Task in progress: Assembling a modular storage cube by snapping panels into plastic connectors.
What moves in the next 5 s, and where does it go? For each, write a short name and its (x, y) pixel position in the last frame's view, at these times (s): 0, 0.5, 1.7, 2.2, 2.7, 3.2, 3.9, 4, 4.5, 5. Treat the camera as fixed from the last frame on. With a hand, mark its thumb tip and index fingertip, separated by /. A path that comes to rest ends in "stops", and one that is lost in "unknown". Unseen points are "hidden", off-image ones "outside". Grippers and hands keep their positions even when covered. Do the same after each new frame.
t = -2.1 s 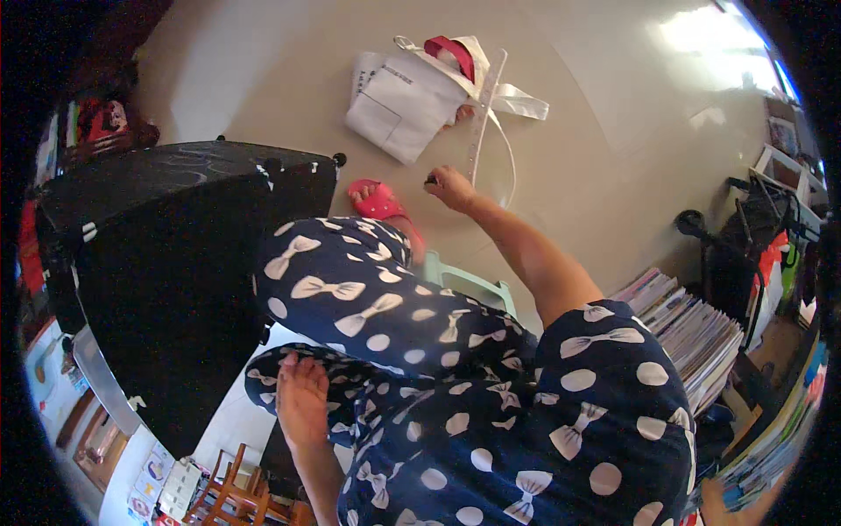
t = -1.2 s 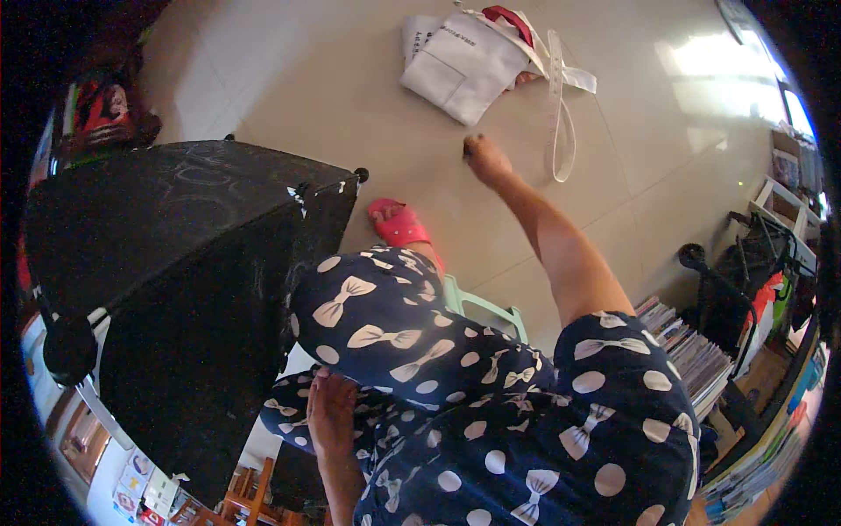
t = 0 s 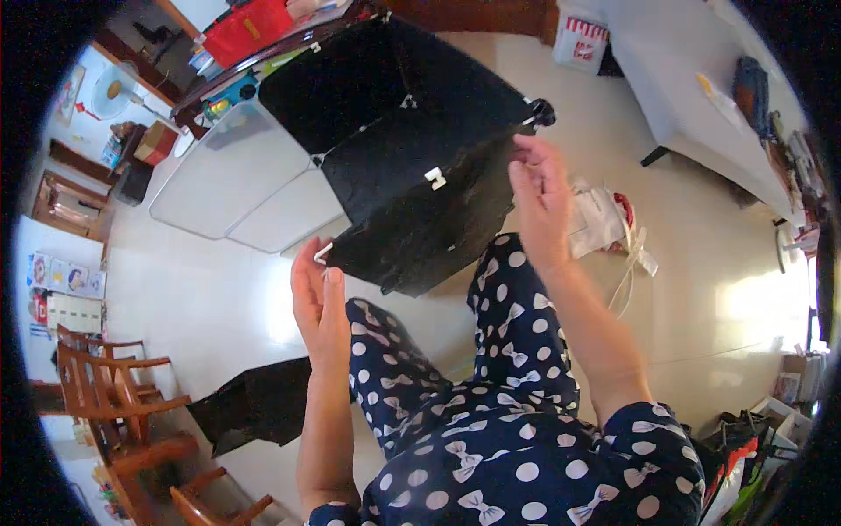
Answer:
black modular storage cube: (401, 151) (418, 155) (376, 161) (374, 165) (381, 165) (386, 159) (374, 154) (369, 156) (361, 232) (328, 219)
translucent door panel: (226, 174) (226, 174) (226, 174) (226, 174) (226, 174) (226, 174) (246, 126) (257, 112) (307, 88) (319, 90)
left hand: (322, 269)/(319, 245) (320, 254)/(328, 253) (472, 201)/(457, 204) (475, 200)/(462, 203) (468, 208)/(467, 198) (463, 219)/(460, 202) (432, 251)/(417, 248) (395, 269)/(373, 266) (219, 265)/(221, 277) (309, 244)/(308, 221)
right hand: (515, 169)/(519, 146) (537, 120)/(549, 89) (500, 181)/(484, 162) (500, 165)/(482, 166) (471, 219)/(492, 156) (480, 175)/(481, 167) (458, 155)/(444, 133) (440, 174)/(432, 147) (365, 197)/(371, 182) (326, 268)/(321, 250)

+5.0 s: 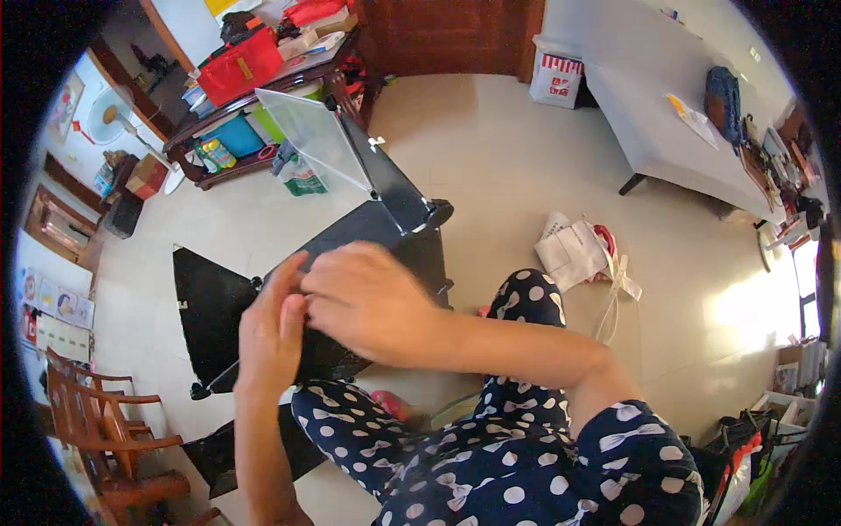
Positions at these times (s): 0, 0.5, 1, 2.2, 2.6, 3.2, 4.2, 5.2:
black modular storage cube: (328, 270) (318, 297) (304, 311) (297, 305) (305, 297) (315, 269) (328, 255) (325, 251)
translucent door panel: (313, 138) (331, 145) (339, 156) (332, 158) (369, 149) (471, 169) (508, 163) (489, 163)
left hand: (312, 293)/(310, 271) (326, 326)/(306, 331) (426, 301)/(408, 308) (439, 310)/(410, 314) (420, 371)/(372, 368) (348, 341)/(336, 301) (341, 313)/(336, 309) (406, 275)/(397, 272)
right hand: (329, 316)/(324, 300) (412, 282)/(424, 254) (419, 283)/(424, 279) (442, 255)/(441, 233) (419, 230)/(410, 208) (345, 357)/(346, 330) (429, 284)/(437, 241) (401, 259)/(415, 250)

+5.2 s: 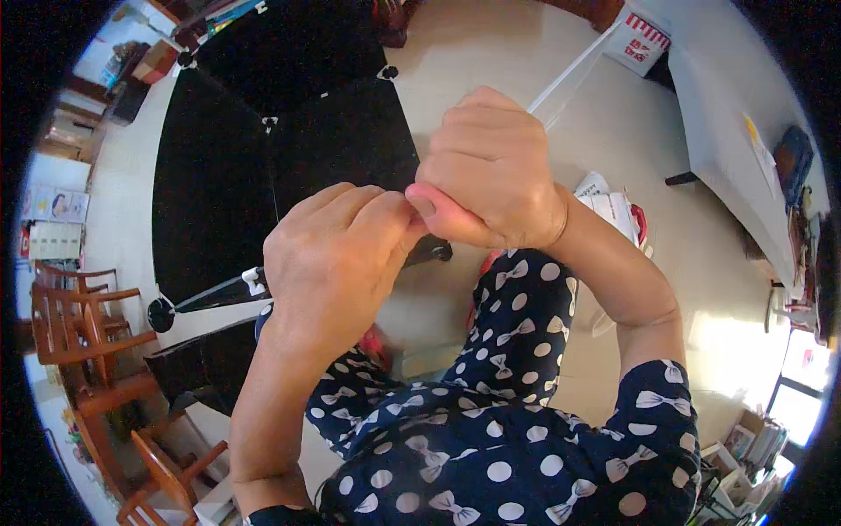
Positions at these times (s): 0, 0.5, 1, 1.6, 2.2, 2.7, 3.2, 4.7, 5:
black modular storage cube: (289, 164) (364, 128) (411, 137) (428, 125) (427, 129) (440, 132) (456, 136) (278, 151) (271, 166)
translucent door panel: (565, 92) (539, 148) (491, 101) (476, 107) (481, 114) (482, 114) (489, 117) (404, 93) (389, 101)
left hand: (414, 221)/(400, 214) (437, 224)/(434, 173) (400, 203)/(413, 161) (409, 202)/(417, 169) (434, 177)/(418, 182) (443, 173)/(428, 175) (455, 155)/(421, 184) (415, 230)/(396, 223) (421, 245)/(402, 227)
right hand: (410, 196)/(438, 187) (482, 91)/(490, 68) (405, 101)/(385, 64) (400, 122)/(372, 95) (403, 120)/(378, 100) (402, 125)/(376, 109) (409, 123)/(384, 116) (411, 208)/(442, 201) (438, 199)/(448, 195)

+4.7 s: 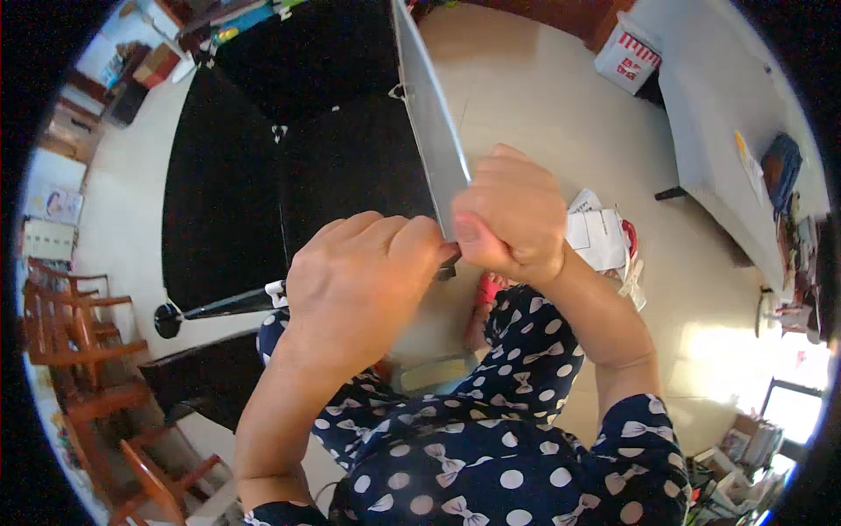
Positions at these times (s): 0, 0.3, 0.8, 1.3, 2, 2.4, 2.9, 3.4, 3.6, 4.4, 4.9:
black modular storage cube: (309, 171) (296, 184) (305, 178) (299, 179) (270, 185) (275, 186) (274, 186) (269, 182) (267, 179) (299, 175) (313, 186)
translucent door panel: (431, 125) (414, 130) (417, 126) (408, 126) (399, 114) (398, 114) (391, 113) (377, 109) (378, 114) (373, 101) (405, 104)
left hand: (435, 251)/(419, 245) (440, 265)/(426, 248) (453, 253)/(437, 239) (443, 279)/(453, 254) (435, 265)/(420, 251) (432, 268)/(419, 263) (424, 267)/(419, 254) (442, 278)/(451, 241) (466, 300)/(479, 268) (495, 353)/(518, 328) (508, 329)/(513, 315)
right hand: (435, 231)/(461, 226) (459, 224)/(466, 221) (570, 241)/(492, 221) (543, 258)/(491, 219) (471, 201)/(497, 216) (490, 202)/(498, 213) (473, 206)/(494, 209) (518, 238)/(484, 192) (520, 240)/(473, 206) (495, 212)/(465, 234) (489, 261)/(454, 248)

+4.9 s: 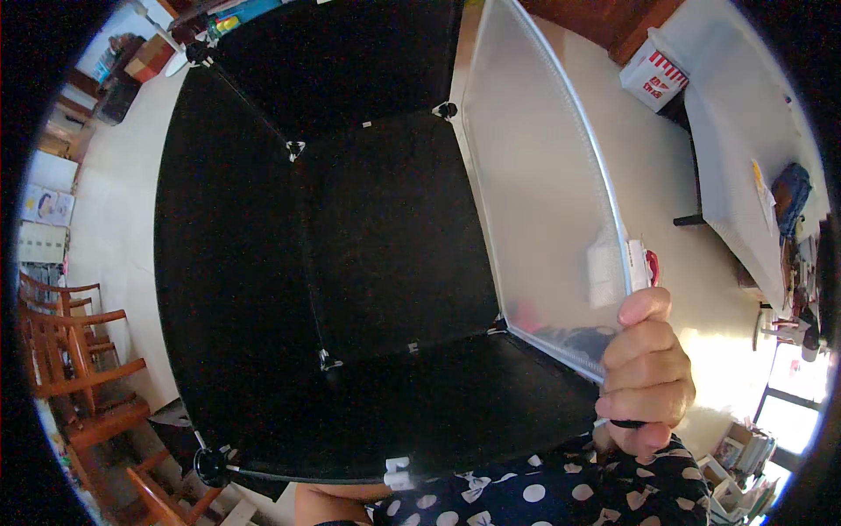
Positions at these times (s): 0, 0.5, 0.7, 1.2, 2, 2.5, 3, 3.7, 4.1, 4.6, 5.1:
black modular storage cube: (368, 250) (381, 269) (375, 286) (372, 314) (413, 294) (408, 316) (355, 348) (401, 422) (375, 405) (392, 433) (365, 450)
translucent door panel: (545, 191) (559, 215) (564, 237) (559, 243) (574, 247) (604, 265) (604, 280) (617, 394) (602, 393) (596, 403) (577, 419)
left hand: (575, 404)/(578, 389) (568, 414)/(572, 398) (560, 433)/(562, 418) (513, 436)/(514, 420) (557, 431)/(565, 411) (582, 509)/(617, 504) (526, 423)/(520, 427) (493, 481)/(486, 494) (520, 470)/(509, 480) (521, 473)/(504, 492) (523, 479)/(505, 492)
right hand: (655, 458)/(601, 408) (654, 462)/(605, 410) (651, 439)/(620, 414) (669, 443)/(624, 414) (693, 424)/(624, 395) (698, 393)/(628, 356) (603, 404)/(621, 369) (563, 476)/(587, 456) (553, 465)/(596, 469) (573, 453)/(592, 463) (599, 465)/(597, 456)

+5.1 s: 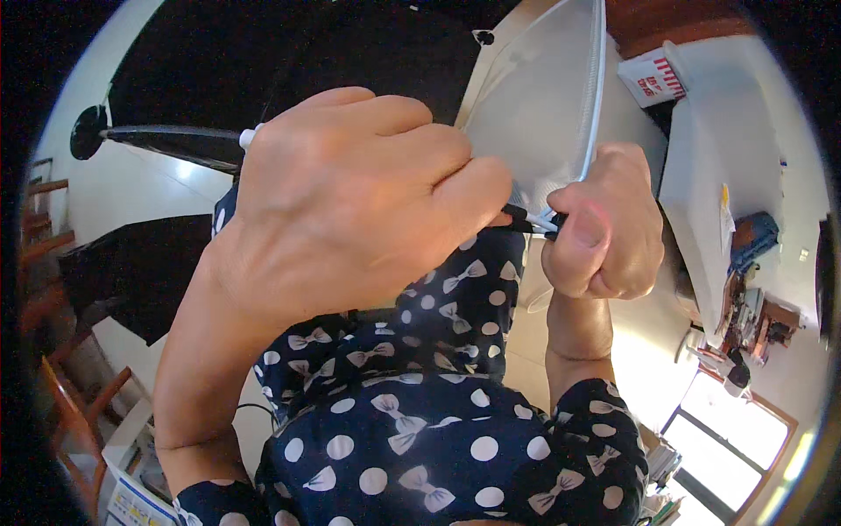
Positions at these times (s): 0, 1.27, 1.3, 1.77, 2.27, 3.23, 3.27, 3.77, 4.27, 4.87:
black modular storage cube: (302, 72) outside outside outside outside (390, 16) (389, 18) (386, 14) (362, 27) (424, 81)
translucent door panel: (539, 112) (682, 101) (679, 100) (655, 113) (664, 165) (665, 140) (663, 141) (667, 147) (671, 154) (740, 160)
left hand: (466, 220)/(447, 195) (554, 248)/(542, 215) (556, 242)/(544, 214) (532, 237)/(533, 247) (517, 246)/(514, 249) (615, 221)/(596, 214) (614, 221)/(595, 213) (618, 253)/(601, 207) (124, 80)/(158, 56) (362, 120)/(351, 70)
right hand: (569, 197)/(561, 204) (611, 203)/(610, 172) (606, 190)/(604, 161) (547, 196)/(540, 166) (544, 216)/(549, 179) (619, 198)/(614, 148) (616, 197)/(612, 148) (604, 188)/(611, 150) (479, 268)/(456, 244) (506, 131)/(533, 90)

